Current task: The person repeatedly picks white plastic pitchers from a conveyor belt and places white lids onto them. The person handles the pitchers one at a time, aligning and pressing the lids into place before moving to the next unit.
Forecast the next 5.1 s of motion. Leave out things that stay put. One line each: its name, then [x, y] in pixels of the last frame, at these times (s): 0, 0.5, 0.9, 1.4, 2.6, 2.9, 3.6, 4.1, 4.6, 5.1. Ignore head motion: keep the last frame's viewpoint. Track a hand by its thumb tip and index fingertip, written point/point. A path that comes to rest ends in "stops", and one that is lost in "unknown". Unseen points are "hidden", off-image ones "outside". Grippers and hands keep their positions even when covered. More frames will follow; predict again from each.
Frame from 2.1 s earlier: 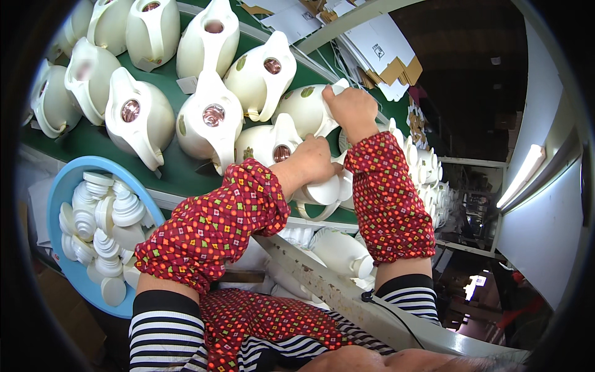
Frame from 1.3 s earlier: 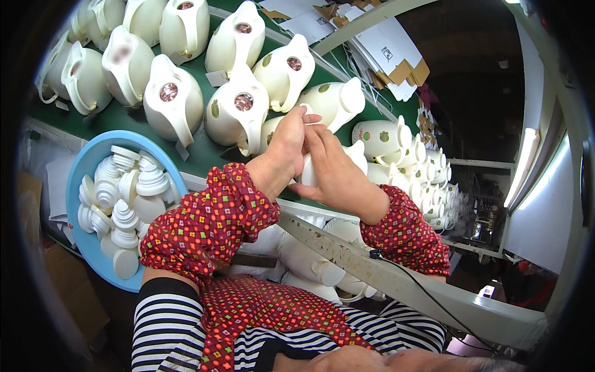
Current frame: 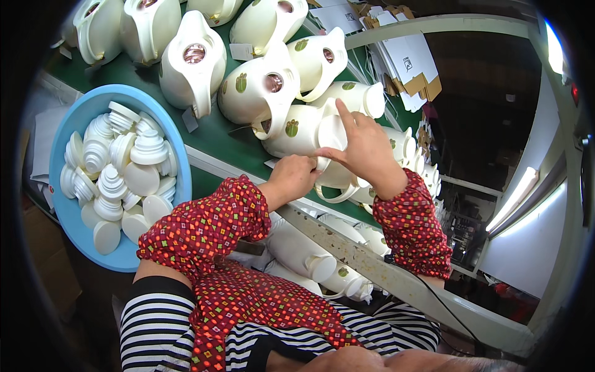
white round screw lid: hidden hidden hidden hidden hidden [288, 80] [289, 80] [289, 80] [289, 80] [299, 90]
white round screw lid: hidden hidden hidden hidden hidden hidden [345, 42] [343, 62] [347, 64] [349, 64]
white round screw lid: hidden hidden hidden hidden hidden [141, 152] [225, 45] [225, 58] [218, 60] [220, 64]
left hand: [320, 172]/[309, 175] [321, 174]/[311, 175] [321, 173]/[311, 175] [322, 173]/[313, 173] [157, 182]/[148, 153] [159, 181]/[150, 158] [240, 66]/[243, 34] [227, 81]/[237, 41] [232, 96]/[244, 43] [306, 131]/[324, 92]
right hand: [332, 152]/[331, 111] [330, 157]/[342, 121] [319, 149]/[346, 125] [318, 131]/[340, 116] [163, 153]/[157, 134] [299, 82]/[314, 80] [325, 38]/[359, 39] [328, 61]/[359, 50] [349, 85]/[341, 51] [340, 64]/[356, 53]

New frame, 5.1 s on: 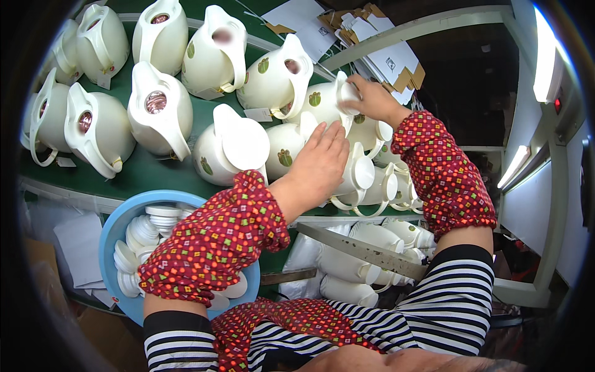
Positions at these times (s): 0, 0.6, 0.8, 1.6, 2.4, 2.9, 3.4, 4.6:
white round screw lid: [349, 96] [349, 98] [351, 99] [352, 93] [352, 100] [354, 101] [353, 99] [360, 111]
left hand: [336, 176]/[343, 140] [332, 167]/[337, 132] [334, 169]/[337, 133] [340, 167]/[342, 141] [343, 168]/[341, 147] [342, 164]/[341, 152] [348, 170]/[345, 152] [302, 205]/[315, 182]
right hand: [343, 101]/[350, 81] [344, 116]/[345, 83] [344, 115]/[349, 83] [353, 110]/[348, 78] [348, 105]/[356, 87] [347, 120]/[350, 84] [335, 93]/[356, 100] [325, 163]/[324, 125]

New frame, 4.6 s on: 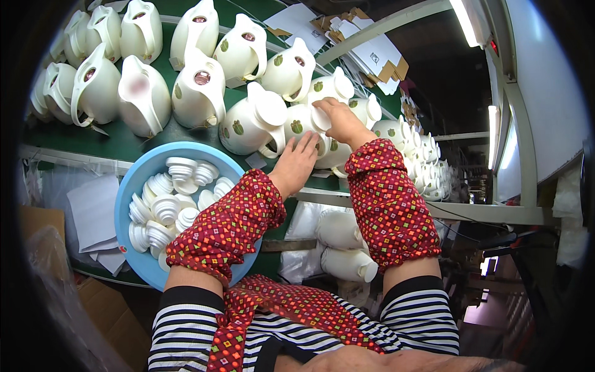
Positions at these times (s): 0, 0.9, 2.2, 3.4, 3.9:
left hand: [303, 169]/[313, 149] [306, 178]/[312, 155] [272, 141]/[250, 103] [274, 142]/[251, 104] [176, 190]/[166, 171]
right hand: [321, 133]/[318, 103] [312, 123]/[328, 109] [284, 130]/[270, 100] [259, 113]/[286, 99] [227, 202]/[229, 174]

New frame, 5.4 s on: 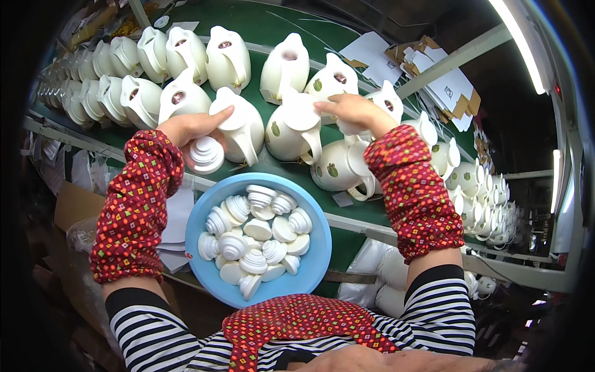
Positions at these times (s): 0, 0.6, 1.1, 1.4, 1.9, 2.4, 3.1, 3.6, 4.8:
white round screw lid: [231, 113] [244, 117] stops
white round screw lid: [351, 124] [346, 66] [349, 75] stops
white round screw lid: [205, 153] [285, 38] [291, 44] [294, 47] [300, 54] stops
white round screw lid: hidden hidden hidden [256, 203] [365, 102] [395, 103] [399, 105] [397, 104] [394, 108]
left hand: [233, 108]/[220, 149] [288, 45]/[278, 23] [301, 65]/[295, 36] [249, 179]/[241, 152] [243, 252]/[241, 233] [238, 237]/[224, 220] stops
right hand: [317, 101]/[332, 102] [323, 58]/[327, 49] [313, 123]/[312, 109] [259, 216]/[251, 185] [344, 116]/[367, 93] [391, 104]/[404, 87] [399, 116]/[406, 97] [397, 120]/[396, 94] [346, 80]/[359, 61]

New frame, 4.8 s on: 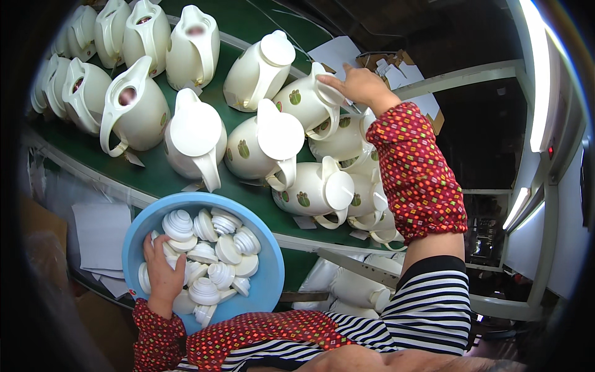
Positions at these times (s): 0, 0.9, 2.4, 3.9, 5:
white round screw lid: [280, 136] [280, 136] [289, 133] [293, 135] hidden
white round screw lid: [195, 128] [195, 128] [195, 128] [195, 128] [208, 135]
white round screw lid: [329, 87] [335, 91] [337, 104] stops
left hand: [182, 258]/[167, 238] [181, 258]/[167, 239] [186, 253]/[170, 232] [187, 252]/[171, 231] [191, 249]/[174, 230]
right hand: [321, 89]/[338, 69] [324, 105]/[335, 81] [290, 154]/[300, 112] [282, 156]/[288, 114] [230, 149]/[212, 111]

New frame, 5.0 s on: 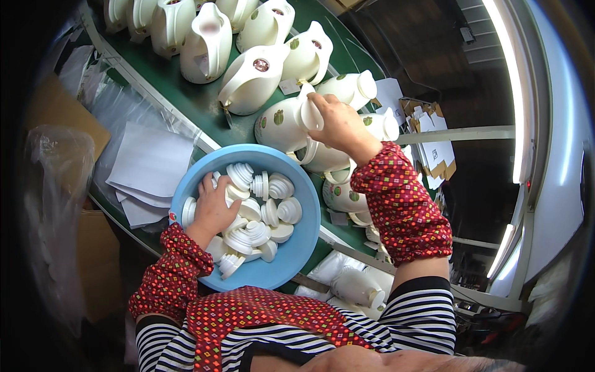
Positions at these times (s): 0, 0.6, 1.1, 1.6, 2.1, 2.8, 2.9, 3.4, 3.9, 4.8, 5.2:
white round screw lid: [367, 86] [367, 86] [367, 86] [367, 86] [372, 91] [369, 91] [370, 90] [370, 91] [373, 92] [376, 97] [376, 97]
left hand: [236, 203]/[228, 181] [238, 205]/[230, 182] [236, 205]/[227, 182] [235, 206]/[228, 183] [233, 207]/[227, 183] [233, 210]/[226, 186] [232, 210]/[225, 186] [231, 211]/[224, 187] [233, 208]/[226, 185] [240, 197]/[224, 166] [238, 198]/[229, 164]
right hand: [313, 130]/[309, 99] [307, 129]/[314, 96] [304, 127]/[318, 106] [302, 130]/[319, 104] [352, 85]/[370, 73] [368, 104]/[362, 84] [366, 102]/[368, 82] [361, 96]/[371, 81] [359, 81]/[375, 92] [327, 127]/[333, 114] [259, 190]/[257, 182]

